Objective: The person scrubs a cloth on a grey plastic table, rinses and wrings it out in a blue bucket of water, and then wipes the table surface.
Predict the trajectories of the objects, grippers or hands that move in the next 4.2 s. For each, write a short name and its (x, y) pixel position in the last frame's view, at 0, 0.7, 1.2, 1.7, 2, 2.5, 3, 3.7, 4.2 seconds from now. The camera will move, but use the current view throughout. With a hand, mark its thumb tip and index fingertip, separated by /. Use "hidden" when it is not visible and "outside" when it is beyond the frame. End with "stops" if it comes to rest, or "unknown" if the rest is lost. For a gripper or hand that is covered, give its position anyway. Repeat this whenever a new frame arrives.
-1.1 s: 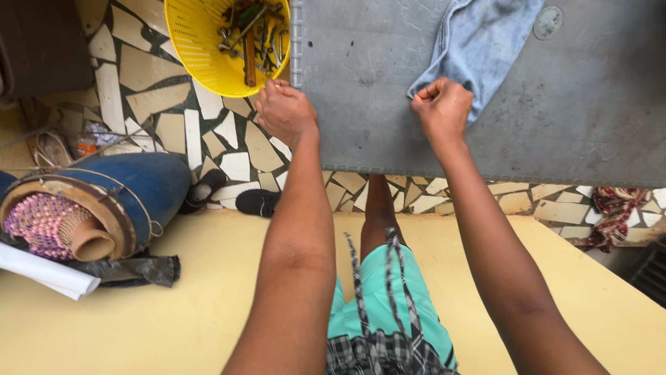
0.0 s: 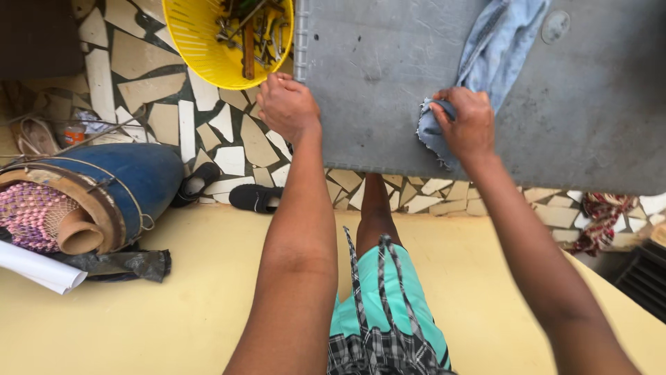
light blue denim cloth: (493, 60) (487, 69) (486, 70) (486, 70) (495, 68) (484, 76) (491, 71) (489, 66) (486, 66)
right hand: (430, 107)/(438, 100) (403, 82)/(410, 83) (400, 84)/(407, 82) (406, 69)/(414, 66) (434, 108)/(439, 105) (404, 123)/(409, 120) (413, 102)/(419, 99) (404, 82)/(413, 84) (396, 81)/(405, 85)

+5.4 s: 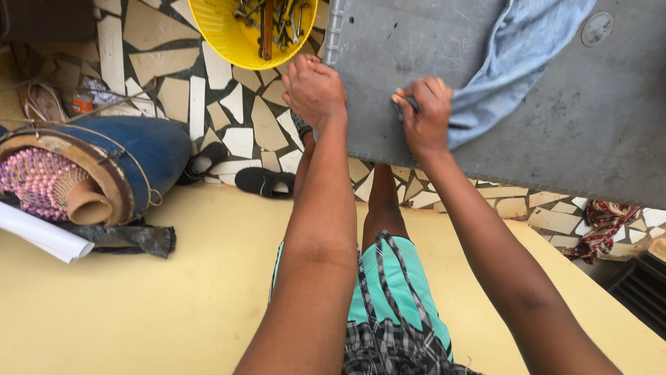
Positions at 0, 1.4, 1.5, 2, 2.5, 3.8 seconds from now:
light blue denim cloth: (510, 68) (528, 65) (527, 66) (506, 63) (543, 65) (509, 57)
right hand: (394, 98)/(404, 98) (459, 108)/(467, 113) (448, 103)/(455, 108) (390, 100)/(392, 96) (429, 94)/(439, 98) (384, 46)/(389, 40)

